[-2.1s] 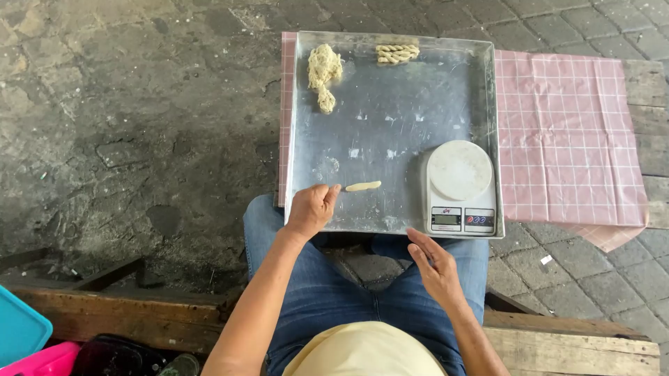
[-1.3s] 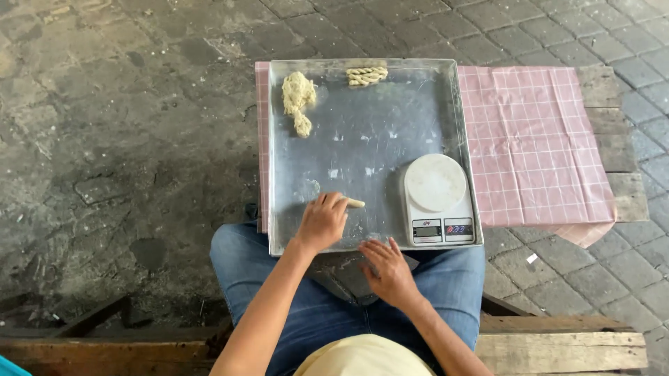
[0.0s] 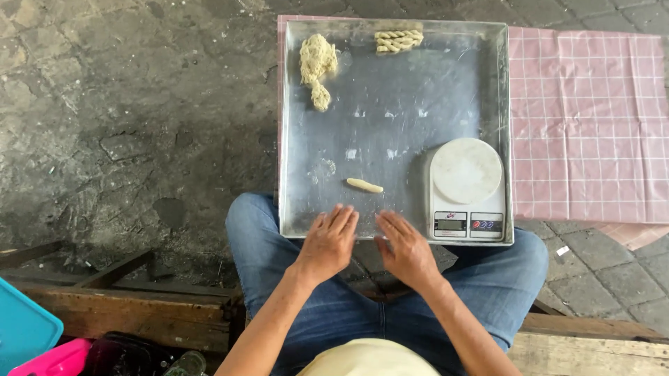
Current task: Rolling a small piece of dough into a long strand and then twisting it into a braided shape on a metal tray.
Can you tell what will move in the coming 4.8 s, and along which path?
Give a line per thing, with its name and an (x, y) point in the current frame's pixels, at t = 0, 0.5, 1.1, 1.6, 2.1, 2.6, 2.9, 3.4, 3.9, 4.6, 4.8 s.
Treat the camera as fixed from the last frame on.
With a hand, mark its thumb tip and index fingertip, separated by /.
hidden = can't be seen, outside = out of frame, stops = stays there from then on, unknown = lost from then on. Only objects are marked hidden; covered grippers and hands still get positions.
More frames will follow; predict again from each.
small pale dough strand: (365, 185) (368, 182) (373, 173) (376, 170) (378, 167) hidden hidden hidden (385, 152) (374, 169) (375, 167)
left hand: (356, 232)/(359, 215) (377, 216)/(375, 189) (384, 213)/(382, 178) (392, 205)/(387, 170) (396, 196)/(395, 160) (405, 177)/(408, 145) (411, 164)/(412, 136) (421, 131)/(419, 102) (410, 163)/(408, 130) (387, 208)/(381, 182) (387, 203)/(381, 177)
right hand: (376, 238)/(374, 220) (490, 165)/(521, 146) (490, 167)/(519, 151) (487, 169)/(517, 151) stops

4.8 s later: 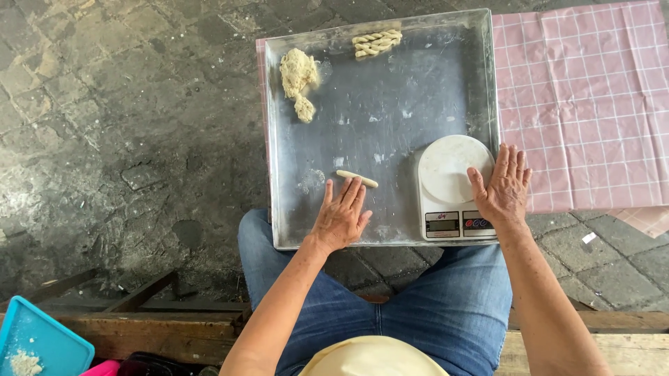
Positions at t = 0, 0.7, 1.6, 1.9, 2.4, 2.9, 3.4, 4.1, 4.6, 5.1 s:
small pale dough strand: (356, 179) (361, 167) (371, 153) (370, 134) (375, 126) (361, 165) (354, 182) (361, 168) (368, 156) (375, 129)
left hand: (372, 213)/(364, 187) (377, 201)/(373, 170) (398, 160)/(396, 132) (403, 135)/(401, 108) (410, 117)/(406, 87) (379, 194)/(381, 162) (359, 216)/(362, 197) (376, 198)/(378, 170) (398, 171)/(393, 140) (421, 113)/(413, 82)

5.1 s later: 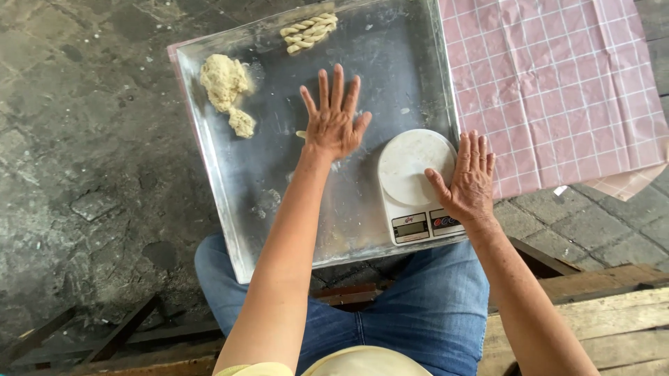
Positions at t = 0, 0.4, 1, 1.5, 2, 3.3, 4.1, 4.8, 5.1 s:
small pale dough strand: (322, 137) (321, 146) (313, 196) (312, 200) (314, 191) (317, 168) (324, 145) (291, 174) (292, 177)
left hand: (369, 112)/(355, 75) (364, 138)/(356, 103) (340, 232)/(335, 198) (321, 232)/(311, 207) (321, 221)/(316, 191) (335, 190)/(330, 155) (354, 135)/(344, 100) (304, 206)/(286, 173) (315, 229)/(304, 197)

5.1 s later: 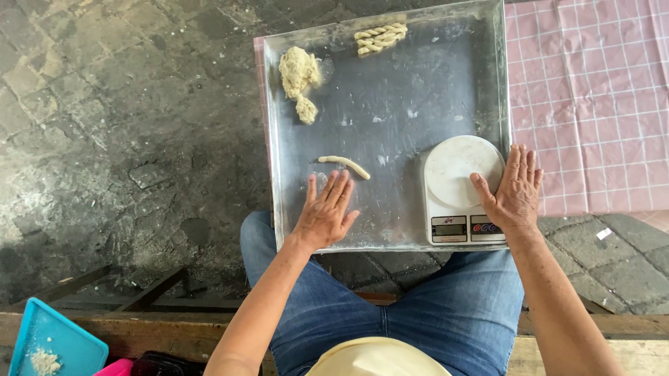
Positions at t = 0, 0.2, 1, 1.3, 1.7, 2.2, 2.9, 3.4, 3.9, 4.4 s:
small pale dough strand: (346, 162) (347, 161) (362, 140) (368, 124) (366, 126) (349, 173) (348, 180) (353, 168) (365, 150) (371, 134)
left hand: (358, 214)/(353, 182) (360, 200)/(360, 171) (402, 152)/(397, 122) (413, 118)/(405, 86) (411, 124)/(407, 91) (371, 219)/(367, 184) (365, 217)/(371, 191) (388, 205)/(390, 174) (417, 161)/(416, 128) (430, 125)/(426, 89)

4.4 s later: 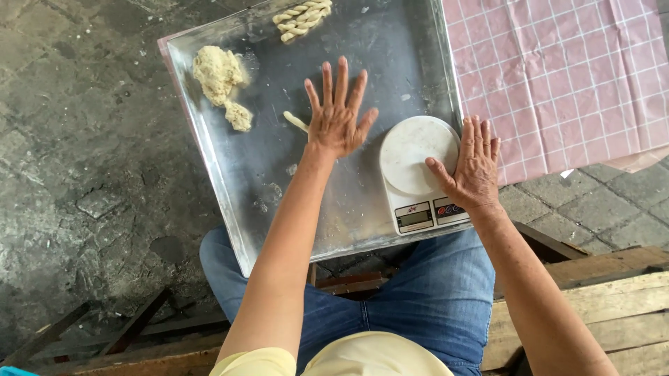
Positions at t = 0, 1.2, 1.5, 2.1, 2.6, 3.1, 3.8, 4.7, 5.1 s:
small pale dough strand: (313, 132) (298, 186) (297, 192) (299, 182) (301, 174) (303, 156) (298, 160) (298, 200) (300, 190)
left hand: (375, 110)/(362, 70) (283, 186)/(285, 183) (298, 218)/(297, 198) (313, 210)/(303, 180) (316, 195)/(309, 162) (322, 158)/(318, 120) (323, 162)/(312, 127) (301, 228)/(285, 199) (303, 217)/(288, 184)

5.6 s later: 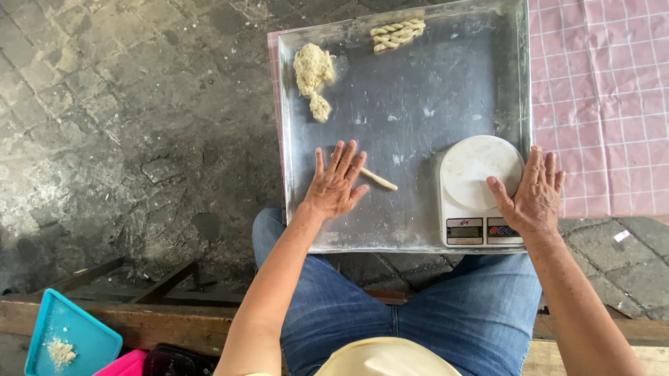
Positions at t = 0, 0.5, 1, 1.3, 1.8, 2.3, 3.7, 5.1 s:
small pale dough strand: (365, 171) (376, 152) (378, 146) (365, 173) (360, 186) (363, 180) (385, 142) (365, 175)
left hand: (367, 187)/(363, 152) (389, 144)/(386, 109) (393, 141)/(391, 106) (369, 193)/(366, 157) (361, 217)/(360, 191) (364, 210)/(366, 179) (411, 145)/(410, 111) (383, 221)/(383, 193)

